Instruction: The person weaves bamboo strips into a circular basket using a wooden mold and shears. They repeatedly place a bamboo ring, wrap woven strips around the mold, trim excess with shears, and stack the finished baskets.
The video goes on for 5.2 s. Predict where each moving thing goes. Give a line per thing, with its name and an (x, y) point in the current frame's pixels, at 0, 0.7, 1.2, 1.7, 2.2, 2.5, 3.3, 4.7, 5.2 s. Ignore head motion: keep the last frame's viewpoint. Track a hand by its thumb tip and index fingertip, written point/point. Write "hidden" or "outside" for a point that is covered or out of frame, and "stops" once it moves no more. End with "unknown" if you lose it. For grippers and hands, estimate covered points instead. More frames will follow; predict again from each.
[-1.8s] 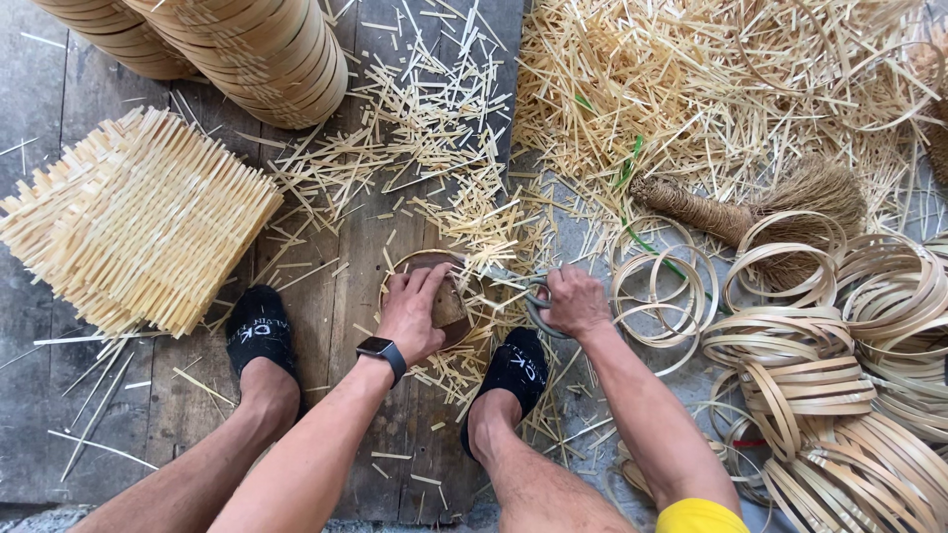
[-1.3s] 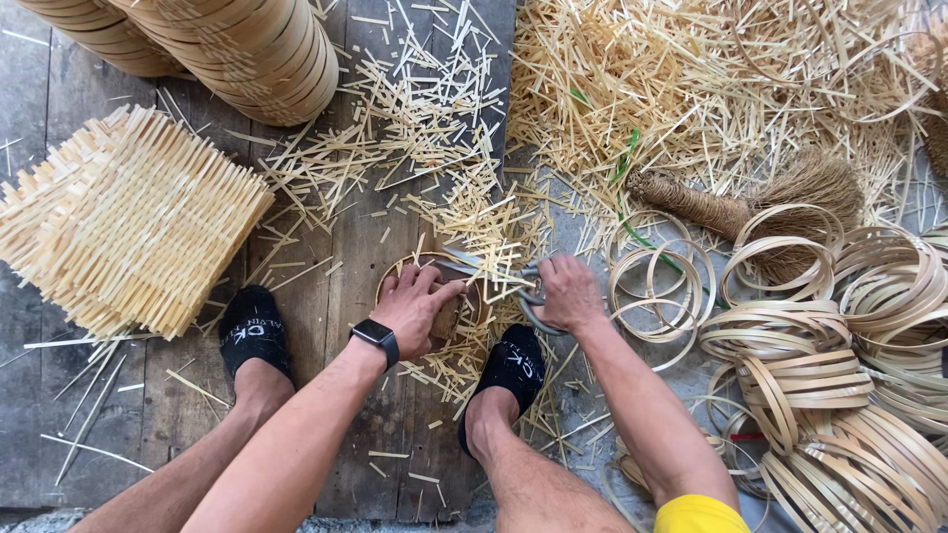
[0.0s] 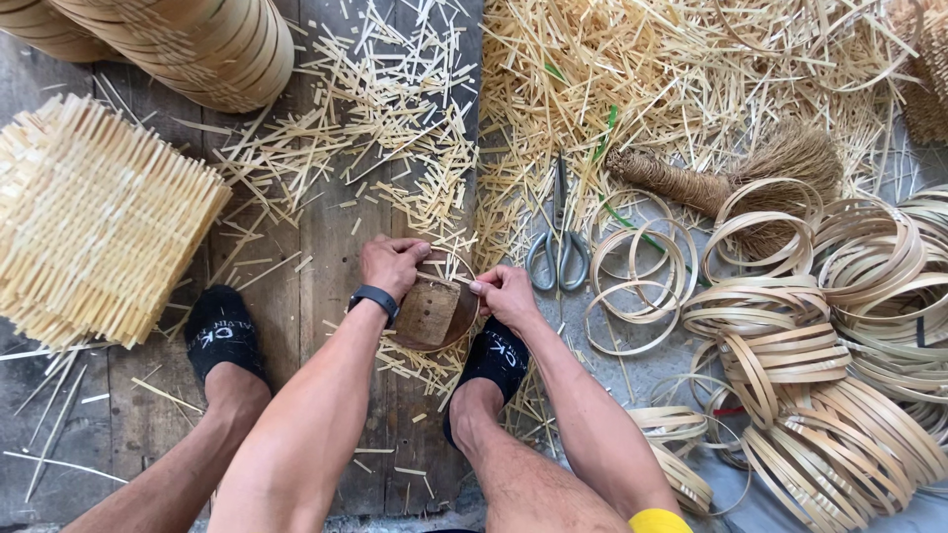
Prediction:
round wooden mold: (432, 306) (421, 302) (426, 293) (443, 304) (460, 315) (489, 315) (479, 330) (457, 313) (401, 284)
round woven bamboo basket: (432, 302) (420, 304) (424, 296) (424, 300) (387, 302) (391, 303) (387, 268) outside outside
left hand: (426, 249)/(419, 246) (379, 295)/(367, 289) (402, 321)/(405, 317) (416, 317)/(402, 292) (325, 250)/(348, 256) (345, 293)/(337, 282) (352, 315)/(384, 298) outside (355, 278)/(352, 253)
right hand: (472, 283)/(476, 285) (467, 304)/(469, 303) (464, 310)/(464, 314) (442, 317)/(465, 288) (481, 334)/(470, 290) (524, 323)/(497, 299) (513, 336)/(496, 308) (482, 328)/(472, 285) (428, 282)/(421, 280)

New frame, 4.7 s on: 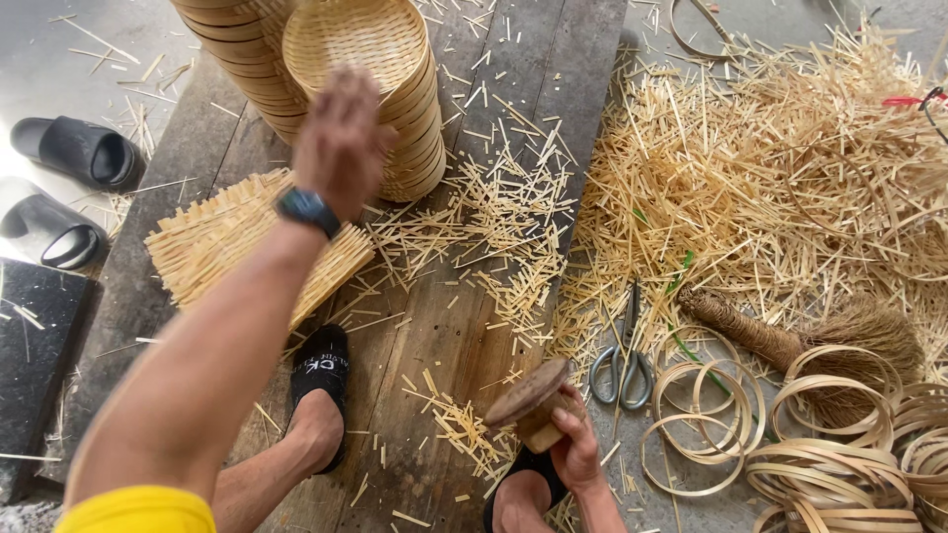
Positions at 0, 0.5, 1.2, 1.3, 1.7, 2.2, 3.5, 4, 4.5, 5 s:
round wooden mold: (532, 400) (488, 363) (482, 367) (482, 367) hidden hidden hidden hidden hidden hidden
square woven bamboo mat: (281, 255) (281, 255) (284, 253) (305, 242) (480, 368) (480, 360) (493, 358) stops
thin bamboo ring: (692, 455) (692, 455) (692, 455) (692, 455) (692, 455) (692, 455) (644, 413) (565, 499) (529, 370) (505, 390)
left hand: (379, 119)/(384, 87) (453, 348)/(454, 327) (275, 254)/(284, 239) (313, 263)/(325, 264) (472, 446)/(494, 413) (432, 355)/(419, 328) (635, 434)/(643, 404) (512, 322)/(506, 407) (438, 283)/(462, 307) (472, 314)/(444, 339)
right hand: (556, 416)/(550, 378) (515, 363)/(506, 363) (548, 388)/(534, 387) (553, 380)/(538, 380) (528, 383)/(532, 371) (529, 375)/(535, 368) (658, 454)/(660, 422) (530, 420)/(525, 403) (670, 373)/(621, 379) (592, 344)/(611, 393)

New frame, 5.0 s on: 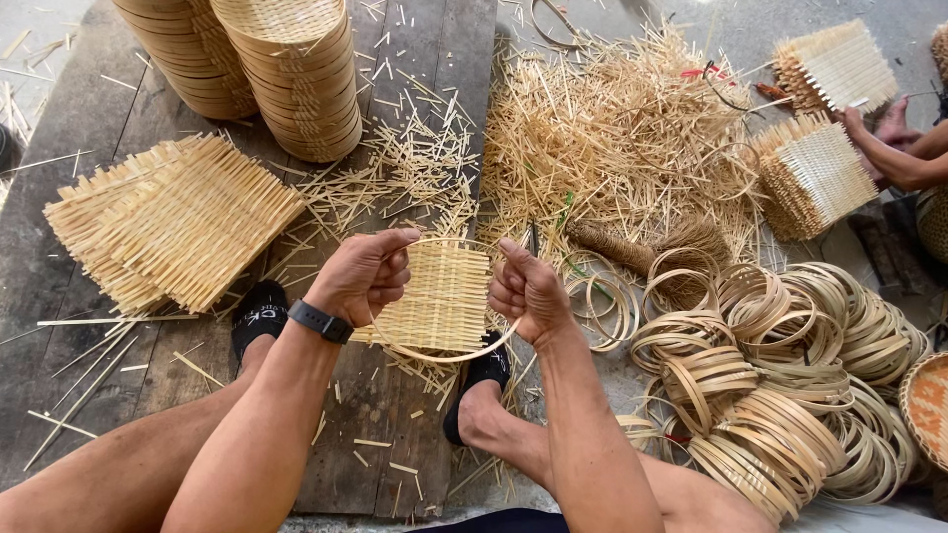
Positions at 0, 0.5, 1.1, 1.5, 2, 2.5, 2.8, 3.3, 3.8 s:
left hand: (411, 231)/(390, 252) (377, 275)/(374, 272) (383, 292)/(380, 278) (386, 296)/(380, 286) (389, 296)/(383, 285) (388, 302)/(381, 294) (435, 259)/(434, 254) (434, 262)/(435, 265) (432, 263)/(432, 271)
right hand: (505, 243)/(522, 279) (472, 287)/(475, 286) (472, 301)/(475, 295) (473, 296)/(476, 293) (474, 299)/(478, 296) (470, 298)/(475, 293) (414, 351)/(415, 279) (442, 270)/(455, 249) (456, 259)/(444, 286)

